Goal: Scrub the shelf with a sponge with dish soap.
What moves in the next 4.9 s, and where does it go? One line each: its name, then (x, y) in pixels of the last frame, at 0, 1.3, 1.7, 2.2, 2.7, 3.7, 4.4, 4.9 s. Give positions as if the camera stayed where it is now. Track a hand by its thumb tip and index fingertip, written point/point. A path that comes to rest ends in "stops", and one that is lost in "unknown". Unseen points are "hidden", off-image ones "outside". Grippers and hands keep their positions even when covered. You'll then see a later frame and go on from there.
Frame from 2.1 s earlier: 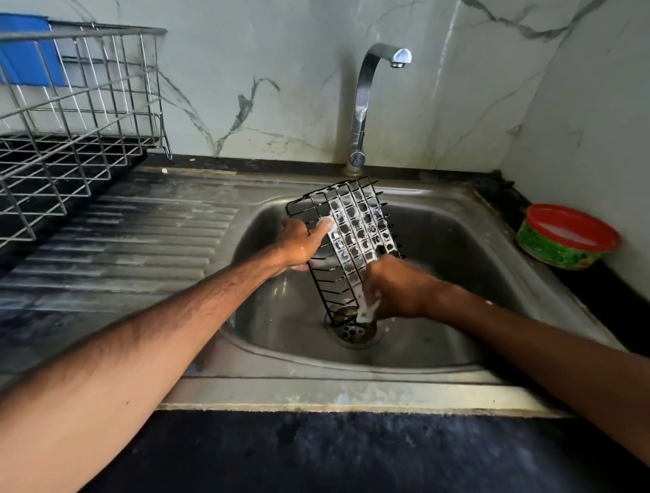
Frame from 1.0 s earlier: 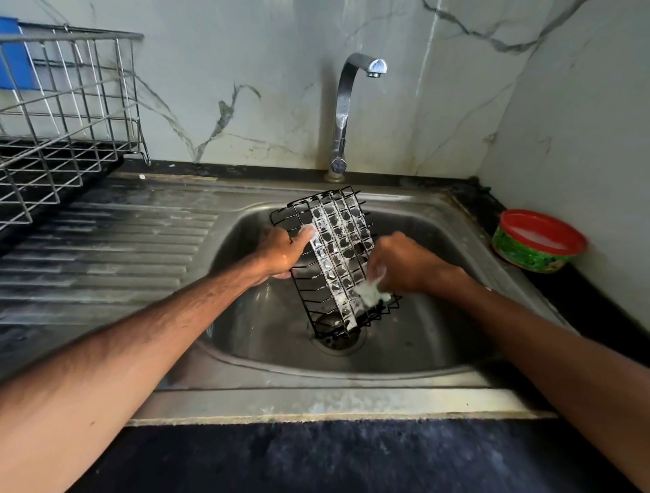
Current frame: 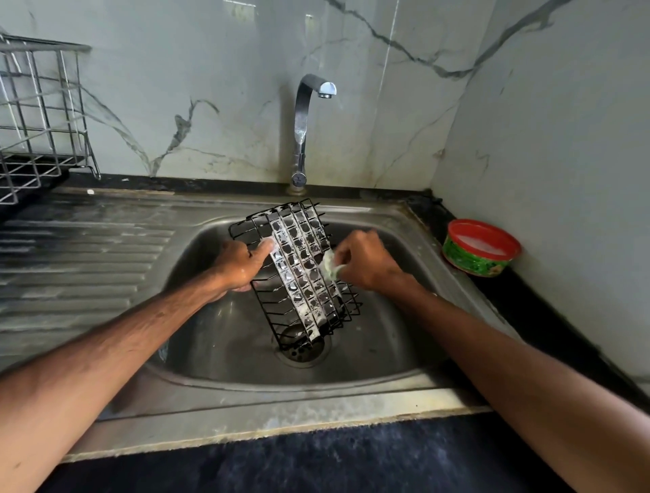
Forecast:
black wire shelf basket: (296, 272) (291, 270) (290, 266) (303, 266) (314, 249) (320, 254) (304, 258) (306, 257)
pale green soapy sponge cloth: (331, 266) (357, 303) (303, 324) (340, 252) (364, 212) (345, 222) (311, 220) (315, 213)
left hand: (274, 243)/(251, 272) (276, 239)/(247, 272) (275, 238)/(247, 270) (278, 245)/(256, 264) (291, 244)/(254, 213) (309, 236)/(305, 240) (287, 241)/(254, 237) (276, 255)/(258, 238)
right hand: (339, 272)/(335, 266) (363, 303)/(368, 289) (306, 333)/(312, 326) (348, 254)/(352, 247) (368, 209)/(362, 199) (351, 214)/(347, 206) (325, 232)/(308, 216) (335, 227)/(316, 196)

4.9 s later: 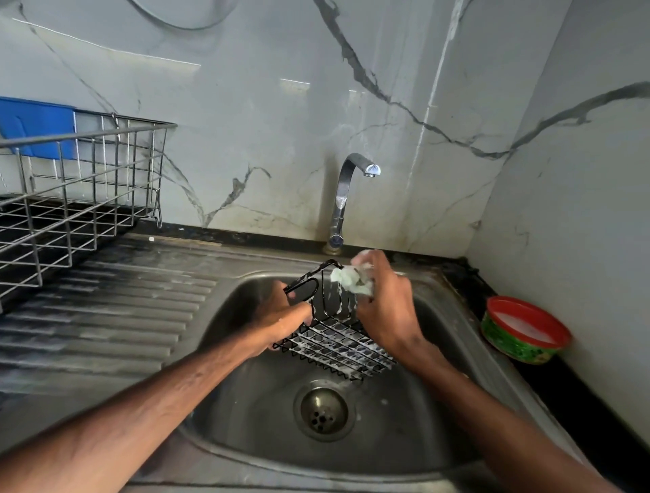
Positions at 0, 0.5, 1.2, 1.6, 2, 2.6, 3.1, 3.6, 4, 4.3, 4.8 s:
pale green soapy sponge cloth: (351, 280) (341, 285) (370, 285) (370, 281) (371, 292) (382, 285) (381, 282) (335, 267) (374, 297) (334, 270) (366, 291)
left hand: (309, 317)/(293, 296) (305, 321)/(295, 296) (303, 323)/(295, 296) (303, 321)/(294, 296) (303, 322)/(294, 296) (300, 323)/(290, 295) (298, 323)/(287, 298) (297, 318)/(282, 297) (292, 319)/(281, 298) (289, 316)/(279, 294) (284, 314)/(277, 302)
right hand: (370, 295)/(354, 264) (375, 302)/(350, 288) (376, 294)/(387, 311) (367, 296)/(371, 268) (377, 296)/(366, 279) (390, 265)/(381, 260) (383, 276)/(383, 256) (338, 281)/(324, 257) (378, 299)/(362, 299) (346, 287)/(329, 286) (378, 307)/(363, 305)

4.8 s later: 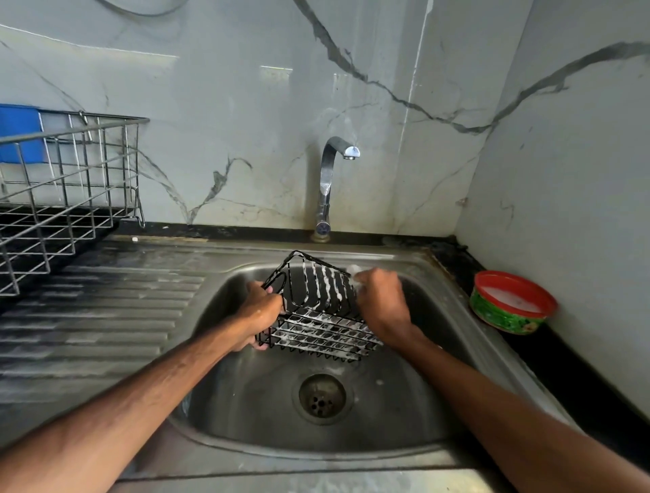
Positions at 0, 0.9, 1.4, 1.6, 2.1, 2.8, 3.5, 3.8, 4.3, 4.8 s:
black wire shelf basket: (319, 308) (308, 308) (320, 306) (313, 306) (310, 309) (320, 309) (328, 334) (322, 330) (302, 330) (290, 333)
pale green soapy sponge cloth: (354, 275) (340, 280) (300, 275) (322, 277) (330, 272) (375, 289) (374, 295) (369, 291) (349, 281) (316, 283)
left hand: (274, 304)/(268, 294) (260, 304)/(271, 311) (275, 299)/(282, 311) (263, 309)/(271, 317) (266, 305)/(271, 313) (285, 308)/(279, 308) (318, 331)/(305, 322) (316, 307)/(281, 315) (307, 299)/(298, 280) (302, 295)/(300, 290)
right hand: (368, 291)/(353, 290) (359, 300)/(344, 307) (322, 309)/(296, 287) (346, 302)/(332, 282) (342, 287)/(327, 290) (387, 312)/(387, 308) (388, 295)/(385, 299) (381, 289)/(378, 292) (373, 284)/(358, 287) (332, 291)/(322, 293)

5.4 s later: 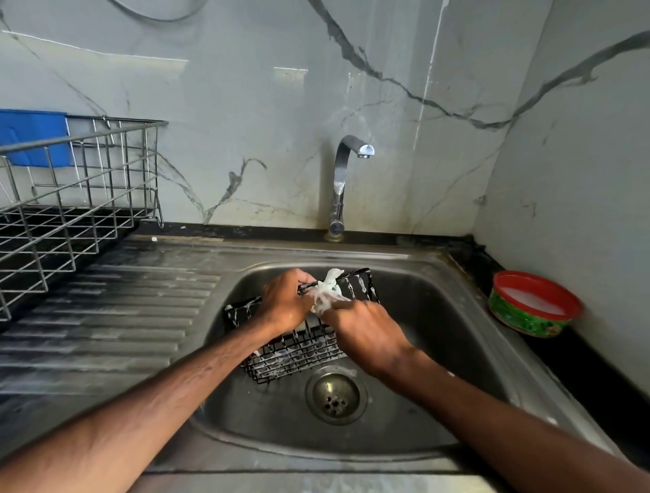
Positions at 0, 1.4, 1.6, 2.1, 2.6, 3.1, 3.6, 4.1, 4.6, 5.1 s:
black wire shelf basket: (301, 329) (319, 315) (332, 313) (322, 321) (325, 321) (323, 315) (321, 316) (319, 314) (325, 307) (355, 315)
pale green soapy sponge cloth: (326, 292) (383, 279) (382, 261) (345, 260) (305, 263) (363, 262) (367, 262) (375, 292) (381, 286) (374, 266)
left hand: (319, 292)/(314, 289) (306, 286)/(304, 280) (315, 293)/(319, 296) (330, 271)/(320, 268) (294, 278)/(305, 261) (283, 269)/(300, 258) (272, 272)/(294, 265) (272, 272)/(293, 266) (269, 275)/(294, 268) (285, 329)/(317, 302)
right hand: (343, 315)/(320, 305) (395, 283)/(381, 268) (398, 268)/(382, 251) (367, 281)/(346, 272) (334, 300)/(301, 274) (387, 279)/(359, 267) (370, 282)/(366, 265) (385, 298)/(382, 305) (384, 277)/(376, 278) (374, 269)/(371, 261)

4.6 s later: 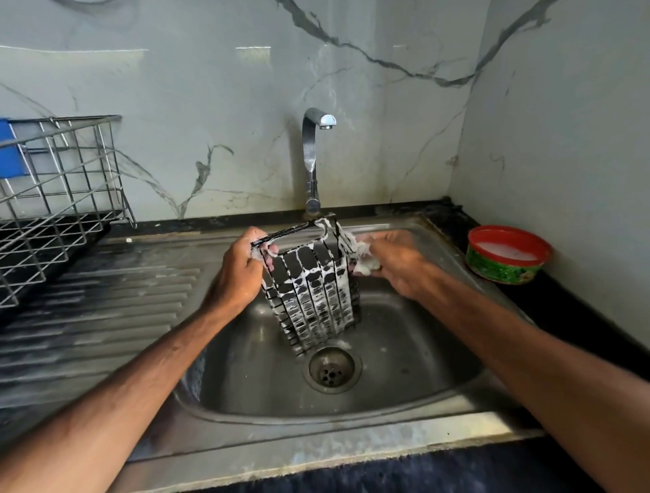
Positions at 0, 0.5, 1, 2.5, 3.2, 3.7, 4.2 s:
black wire shelf basket: (309, 285) (339, 288) (341, 297) (331, 295) (334, 296) (330, 296) (324, 299)
pale green soapy sponge cloth: (361, 256) (351, 238) (334, 249) (367, 248) (383, 252) (302, 248) (313, 253)
left hand: (249, 260)/(272, 250) (272, 311)/(301, 280) (340, 313)/(301, 259) (319, 311)/(288, 269) (317, 312)/(284, 267) (309, 310)/(291, 268) (310, 304)/(283, 270)
right hand: (362, 248)/(355, 249) (350, 240)/(348, 233) (335, 252)/(332, 239) (389, 263)/(369, 254) (403, 265)/(384, 251) (303, 296)/(284, 272) (333, 262)/(312, 249)

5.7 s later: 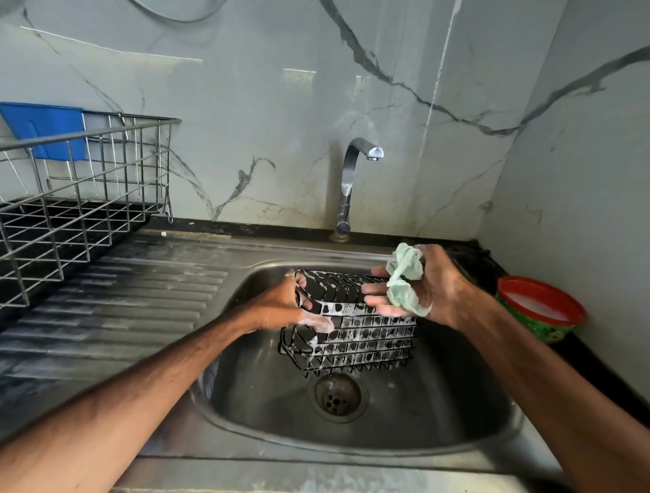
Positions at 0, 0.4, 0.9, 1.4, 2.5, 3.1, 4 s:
pale green soapy sponge cloth: (405, 278) (390, 290) (346, 281) (395, 282) (389, 285) (420, 286) (411, 279)
left hand: (333, 326)/(309, 285) (333, 325)/(309, 288) (330, 327)/(308, 288) (330, 328)/(304, 290) (333, 311)/(324, 310) (325, 321)/(303, 284) (318, 345)/(305, 276)
right hand: (403, 261)/(375, 276) (393, 272)/(367, 277) (369, 298)/(334, 282) (414, 290)/(388, 279) (408, 298)/(395, 282) (425, 297)/(424, 289) (405, 278)/(405, 289)

